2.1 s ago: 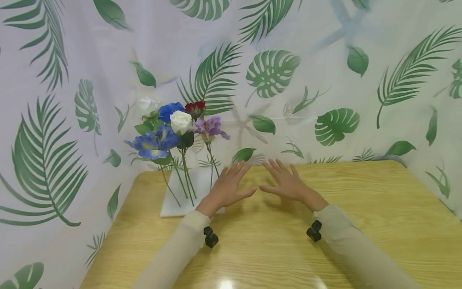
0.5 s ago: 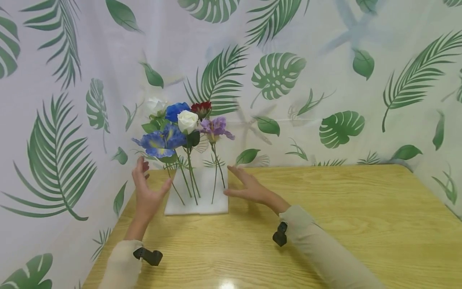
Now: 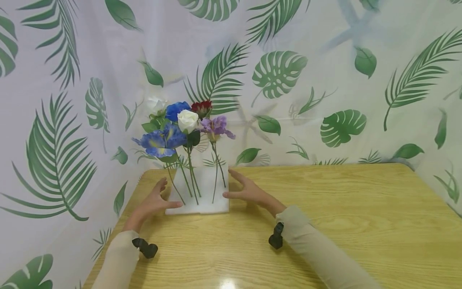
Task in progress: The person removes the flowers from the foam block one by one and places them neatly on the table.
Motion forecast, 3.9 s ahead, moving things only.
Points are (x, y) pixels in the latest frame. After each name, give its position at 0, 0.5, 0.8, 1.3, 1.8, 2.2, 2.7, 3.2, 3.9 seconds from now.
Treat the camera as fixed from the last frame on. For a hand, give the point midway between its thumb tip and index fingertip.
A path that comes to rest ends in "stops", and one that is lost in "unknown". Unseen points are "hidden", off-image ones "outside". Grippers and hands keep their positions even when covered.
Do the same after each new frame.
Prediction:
red flower with green leaves: (202, 108) (202, 108) (202, 108) (202, 108) (209, 110) (211, 110) (213, 108) (215, 106) (217, 104)
left hand: (186, 185) (190, 192) (192, 192) stops
right hand: (234, 178) (233, 176) (234, 170) (231, 161) (230, 160) (229, 159) (230, 158) (231, 155) (230, 153)

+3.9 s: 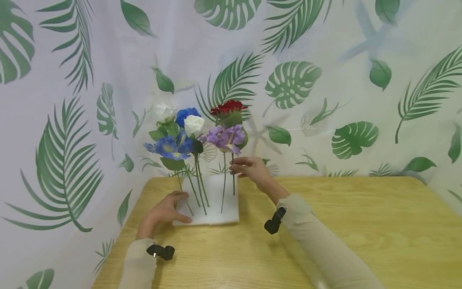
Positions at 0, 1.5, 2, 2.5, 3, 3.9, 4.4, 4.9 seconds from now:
red flower with green leaves: (229, 112) (244, 113) (248, 110) (263, 103) (266, 98) (298, 108) (288, 130) (281, 142)
right hand: (239, 162) (245, 162) (245, 162) (249, 156) (260, 152) (290, 164) (295, 182) (287, 193)

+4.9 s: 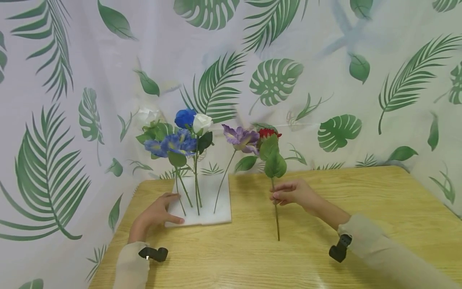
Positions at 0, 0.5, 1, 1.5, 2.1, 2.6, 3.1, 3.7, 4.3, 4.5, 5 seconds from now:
red flower with green leaves: (268, 139) (252, 152) (245, 163) (237, 171) (242, 173) stops
right hand: (276, 188) (268, 195) (261, 201) (254, 206) (252, 208) (254, 209) (253, 209) (255, 208) (251, 189) (244, 183) (229, 183)

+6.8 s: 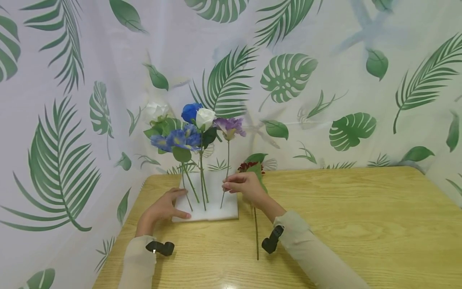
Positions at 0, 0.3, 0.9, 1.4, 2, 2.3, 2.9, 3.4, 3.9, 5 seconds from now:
purple flower: (230, 128) (229, 128) (236, 123) (241, 124) (246, 125) (255, 127) (264, 138) (275, 145) (274, 153) (274, 166)
right hand: (232, 180) (232, 179) (236, 175) (249, 177) (260, 180) (267, 182) (279, 190) (287, 193) (288, 197) (289, 207)

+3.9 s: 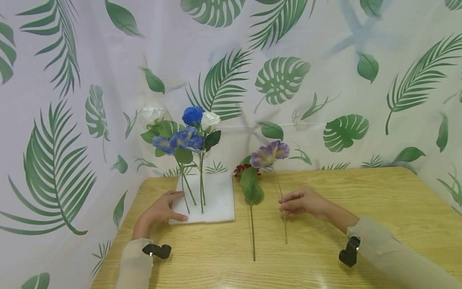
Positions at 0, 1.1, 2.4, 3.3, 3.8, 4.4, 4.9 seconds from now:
purple flower: (270, 155) (270, 167) (275, 171) stops
right hand: (284, 198) (285, 208) (287, 210) (285, 206) (259, 193) (226, 180) (214, 180)

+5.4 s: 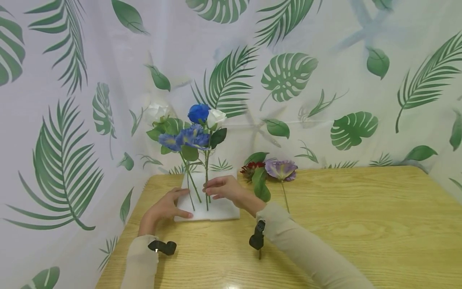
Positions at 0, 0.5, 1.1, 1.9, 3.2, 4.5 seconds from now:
white rose with dark leaves: (217, 120) (222, 124) (218, 122) (215, 114) (216, 115) (241, 111)
right hand: (214, 185) (214, 186) (214, 186) (213, 181) (240, 183) (263, 178)

